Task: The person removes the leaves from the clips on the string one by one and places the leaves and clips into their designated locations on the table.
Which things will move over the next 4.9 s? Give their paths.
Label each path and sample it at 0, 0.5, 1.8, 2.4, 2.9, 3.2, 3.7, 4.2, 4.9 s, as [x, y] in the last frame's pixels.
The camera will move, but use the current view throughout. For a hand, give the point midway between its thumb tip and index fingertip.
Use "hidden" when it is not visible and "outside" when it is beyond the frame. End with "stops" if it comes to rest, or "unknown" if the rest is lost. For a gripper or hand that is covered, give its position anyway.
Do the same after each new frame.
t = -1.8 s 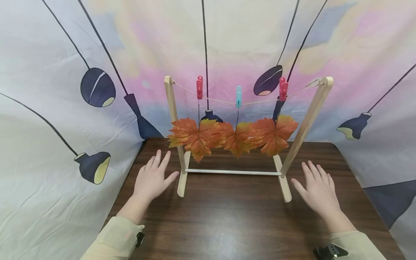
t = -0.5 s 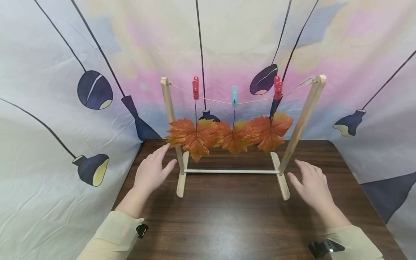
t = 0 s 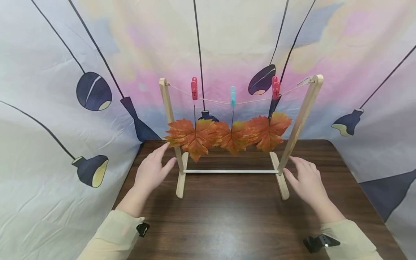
left hand: [167, 151] [167, 149] [167, 133] [167, 126] [169, 122] [170, 119] [169, 113] [172, 111] [177, 102]
right hand: [283, 164] [279, 160] [264, 157] [255, 156] [251, 155] [248, 154] [239, 153] [232, 151] [222, 146]

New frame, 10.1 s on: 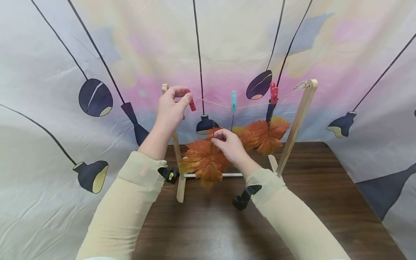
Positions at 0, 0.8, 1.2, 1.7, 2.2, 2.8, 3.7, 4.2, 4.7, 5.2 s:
red plastic clothespin: [191, 101] [192, 110] [194, 118] [196, 125] [194, 139] [190, 153] [182, 168] [180, 173] [179, 177] [176, 183]
orange maple leaf: [207, 161] [213, 170] [217, 173] [224, 176] [238, 179] [251, 182] [263, 186] [271, 191] [276, 194] [281, 198]
left hand: [185, 91] [187, 101] [190, 109] [191, 118] [190, 134] [184, 148] [175, 162] [172, 168] [171, 173] [168, 178]
right hand: [207, 139] [217, 148] [223, 154] [234, 156] [251, 160] [267, 166] [279, 171] [290, 177] [295, 181] [300, 186]

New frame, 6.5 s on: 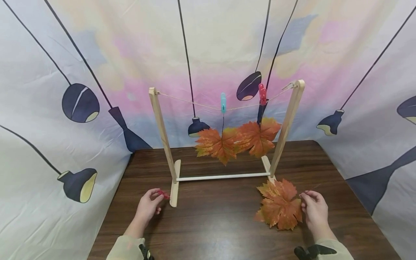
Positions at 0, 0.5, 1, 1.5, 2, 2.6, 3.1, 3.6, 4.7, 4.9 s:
red plastic clothespin: [164, 195] [162, 198] [161, 201] [161, 203] stops
orange maple leaf: [280, 204] [282, 207] [281, 208] [282, 210] [281, 211] [281, 215] stops
left hand: [155, 193] [153, 197] [151, 201] [151, 205] [151, 208] [149, 211] [149, 211] [148, 211] [143, 201] [143, 198]
right hand: [300, 193] [303, 195] [302, 197] [304, 199] [302, 201] [302, 208] [301, 209] [305, 209] [314, 205] [314, 204]

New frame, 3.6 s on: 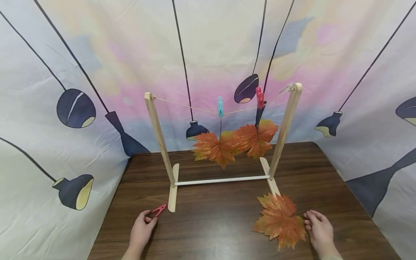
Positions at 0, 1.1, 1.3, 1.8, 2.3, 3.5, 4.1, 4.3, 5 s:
left hand: [146, 216] [141, 206] [140, 203] [142, 197] [143, 193] [144, 187] [149, 184] [150, 182] [152, 178]
right hand: [305, 212] [314, 209] [315, 207] [311, 203] [309, 197] [304, 190] [292, 188] [289, 186] [281, 182]

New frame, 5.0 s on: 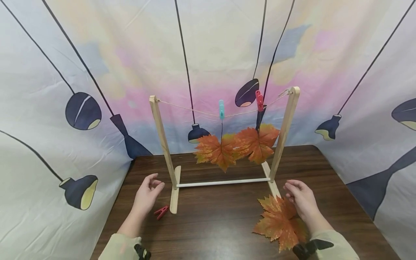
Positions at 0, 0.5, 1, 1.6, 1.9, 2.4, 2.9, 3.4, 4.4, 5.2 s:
left hand: [155, 179] [155, 176] [158, 172] [162, 164] [163, 161] [167, 156] [170, 151] [176, 144] [186, 129] [200, 117]
right hand: [281, 183] [273, 179] [270, 176] [266, 170] [264, 167] [261, 163] [257, 158] [252, 152] [236, 143] [222, 135]

